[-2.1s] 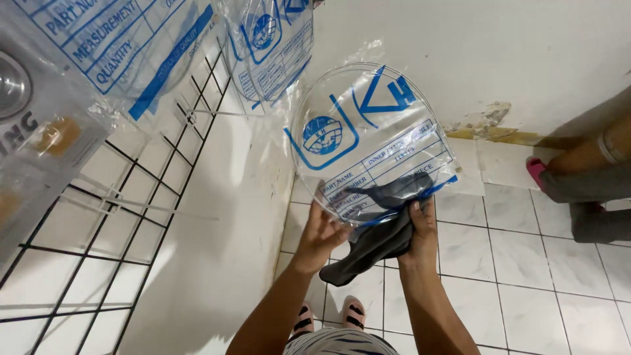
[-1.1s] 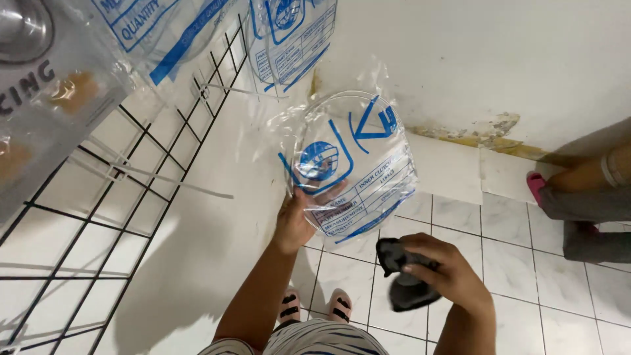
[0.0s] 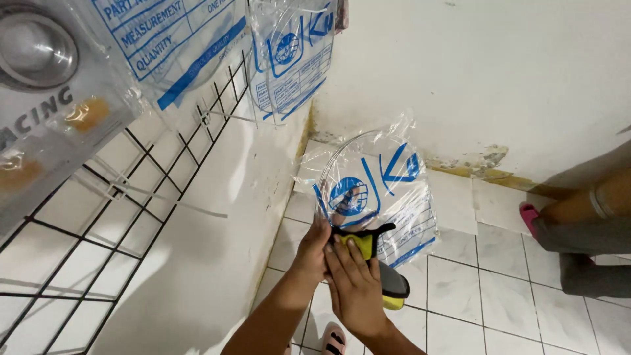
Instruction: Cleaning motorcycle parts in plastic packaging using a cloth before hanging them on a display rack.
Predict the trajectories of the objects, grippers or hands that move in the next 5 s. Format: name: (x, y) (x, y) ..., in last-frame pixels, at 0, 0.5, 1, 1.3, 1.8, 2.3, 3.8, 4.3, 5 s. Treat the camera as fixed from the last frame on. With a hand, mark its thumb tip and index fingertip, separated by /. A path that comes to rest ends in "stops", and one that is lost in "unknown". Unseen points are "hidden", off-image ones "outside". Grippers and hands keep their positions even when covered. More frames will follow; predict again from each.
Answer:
clear blue-printed bag with coiled cable: (375, 195) (362, 191) (360, 193) (370, 213) (376, 227) (374, 240) (354, 221) (373, 225) (394, 231)
yellow and gray cloth: (375, 261) (369, 268) (387, 256) (397, 256) (402, 249) (402, 242) (399, 272) (384, 246) (379, 263)
left hand: (328, 224)/(336, 199) (311, 216)/(311, 186) (308, 215)/(310, 186) (334, 236)/(341, 201) (350, 256)/(360, 224) (350, 265)/(363, 234) (350, 223)/(341, 188) (332, 227)/(356, 202) (354, 272)/(356, 204)
right hand: (327, 275)/(329, 246) (378, 267)/(371, 250) (377, 276)/(366, 264) (411, 232)/(412, 205) (386, 231)/(373, 211) (386, 230)/(376, 227) (345, 277)/(346, 272) (351, 258)/(358, 229) (351, 271)/(347, 234)

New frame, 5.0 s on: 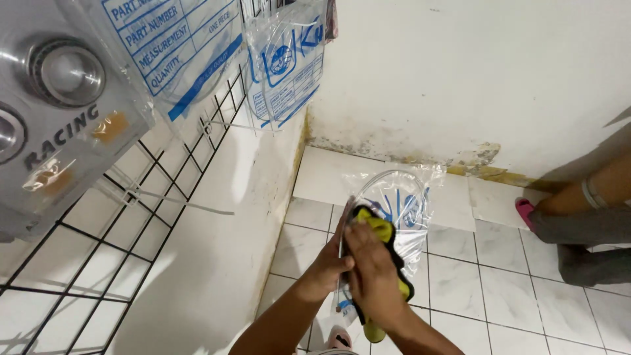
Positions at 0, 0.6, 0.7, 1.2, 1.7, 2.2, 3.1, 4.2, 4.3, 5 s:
clear blue-printed bag with coiled cable: (392, 225) (396, 224) (403, 218) (384, 255) (390, 219) (377, 207) (384, 216) (368, 221) (374, 209) (361, 254)
yellow and gray cloth: (380, 256) (368, 250) (376, 251) (403, 260) (390, 251) (373, 254) (370, 265) (375, 265) (361, 272) (393, 289)
left hand: (356, 265)/(355, 202) (353, 272)/(364, 253) (353, 276)/(367, 264) (367, 292)/(388, 245) (371, 246)/(386, 214) (349, 238)/(364, 211) (344, 247)/(363, 222) (342, 266)/(359, 236) (330, 253)/(340, 221) (325, 258)/(343, 236)
right hand: (353, 265)/(347, 229) (345, 268)/(337, 243) (349, 254)/(339, 225) (397, 223)/(405, 222) (370, 280)/(368, 255) (366, 259)/(362, 237) (354, 287)/(349, 265) (366, 252)/(380, 205) (335, 278)/(356, 231) (404, 184)/(386, 187)

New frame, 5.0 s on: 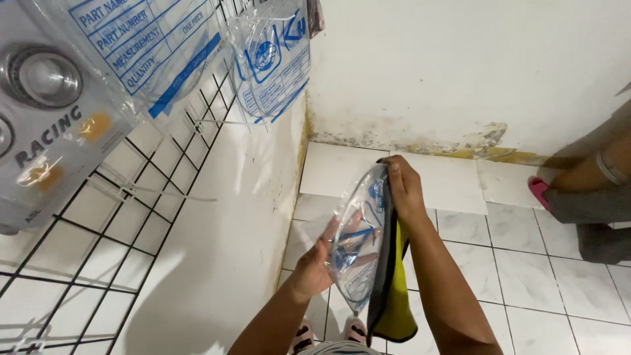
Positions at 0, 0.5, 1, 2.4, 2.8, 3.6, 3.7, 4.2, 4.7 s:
clear blue-printed bag with coiled cable: (357, 235) (353, 215) (346, 213) (336, 174) (326, 177) (342, 206) (342, 206) (346, 209) (330, 198)
yellow and gray cloth: (392, 266) (397, 249) (409, 242) (343, 267) (355, 255) (395, 203) (383, 206) (385, 192) (374, 234)
left hand: (321, 240)/(337, 217) (311, 226)/(309, 192) (309, 222)/(312, 189) (290, 194)/(287, 161) (278, 193)/(271, 164) (309, 220)/(311, 189) (311, 217)/(316, 187) (317, 227)/(325, 202) (296, 206)/(292, 175)
right hand: (394, 163)/(379, 168) (418, 170)/(411, 190) (465, 183)/(451, 192) (341, 277)/(329, 259) (347, 266)/(338, 242) (383, 191)/(383, 158) (368, 202)/(367, 163) (366, 195)/(358, 158) (372, 233)/(366, 206)

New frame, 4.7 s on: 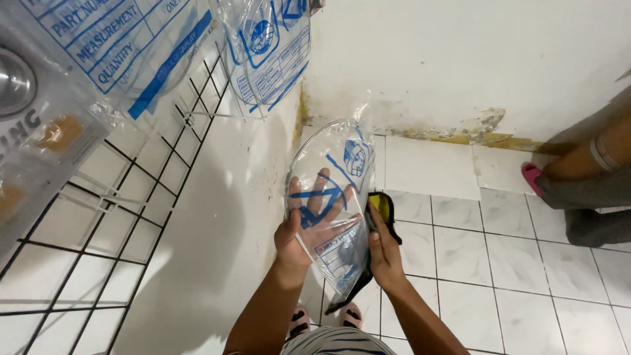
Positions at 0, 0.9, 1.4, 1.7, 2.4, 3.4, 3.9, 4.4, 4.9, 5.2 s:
clear blue-printed bag with coiled cable: (332, 202) (323, 180) (333, 176) (348, 181) (341, 203) (338, 200) (346, 206) (362, 212) (368, 209) (340, 212)
yellow and gray cloth: (377, 237) (350, 258) (348, 254) (360, 243) (374, 238) (375, 233) (391, 233) (411, 243) (400, 253) (441, 247)
left hand: (295, 211)/(291, 178) (279, 209)/(267, 174) (296, 212)/(287, 177) (311, 220)/(311, 185) (321, 231)/(324, 192) (296, 222)/(290, 185) (282, 226)/(272, 193) (274, 216)/(286, 182) (276, 206)/(286, 176) (286, 206)/(302, 178)
right hand: (375, 235)/(368, 207) (336, 285)/(328, 254) (330, 280)/(322, 248) (322, 271)/(318, 234) (371, 178)/(365, 151) (398, 211)/(398, 185) (436, 202)/(417, 195) (441, 214)/(436, 213) (440, 214)/(434, 214) (494, 219)/(484, 210)

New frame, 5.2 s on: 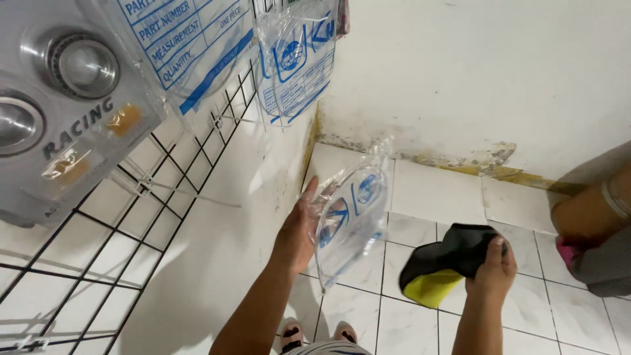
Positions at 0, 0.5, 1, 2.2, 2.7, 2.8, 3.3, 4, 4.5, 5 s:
clear blue-printed bag with coiled cable: (351, 215) (385, 207) (361, 234) (361, 235) (354, 241) (352, 242) (345, 237) (344, 242) (323, 238) (332, 231)
yellow and gray cloth: (446, 264) (362, 249) (374, 249) (370, 250) (376, 254) (379, 257) (392, 252) (376, 275) (353, 251) (358, 255)
left hand: (302, 202)/(317, 180) (356, 225)/(365, 200) (351, 231)/(366, 208) (355, 232)/(374, 209) (336, 230)/(357, 206) (328, 228)/(347, 204) (304, 221)/(322, 197) (337, 226)/(346, 222) (333, 225)/(336, 224) (334, 221)/(337, 222)
right hand: (500, 241)/(491, 232) (350, 266)/(354, 221) (375, 217)/(375, 208) (372, 230)/(371, 221) (384, 233)/(385, 227) (389, 233)/(389, 227) (407, 227)/(407, 223) (382, 236)/(389, 233) (346, 245)/(348, 201) (357, 230)/(352, 219)

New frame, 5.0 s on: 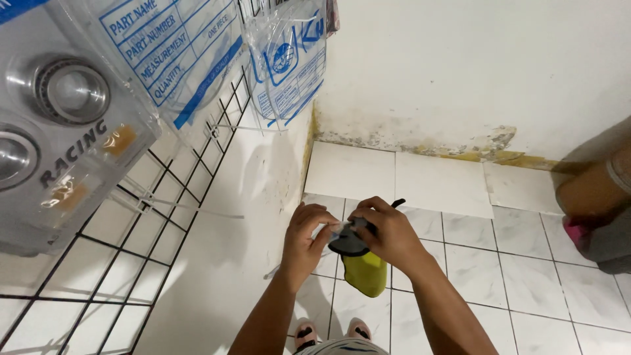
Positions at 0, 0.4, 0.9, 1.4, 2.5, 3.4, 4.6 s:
clear blue-printed bag with coiled cable: (333, 233) (339, 229) (340, 226) (349, 232) (338, 217) (345, 233) (346, 228)
yellow and gray cloth: (362, 254) (386, 245) (385, 238) (387, 252) (392, 234) (385, 247) (384, 237)
left hand: (334, 223)/(337, 224) (324, 220)/(324, 220) (309, 214)/(311, 215) (361, 233)/(362, 206) (328, 212)/(331, 210) (337, 214)/(336, 211) (337, 214)/(344, 210)
right hand: (358, 229)/(352, 219) (382, 220)/(378, 210) (398, 214)/(394, 208) (373, 232)/(369, 221) (419, 227)/(418, 214) (396, 218)/(412, 216) (398, 217)/(410, 191)

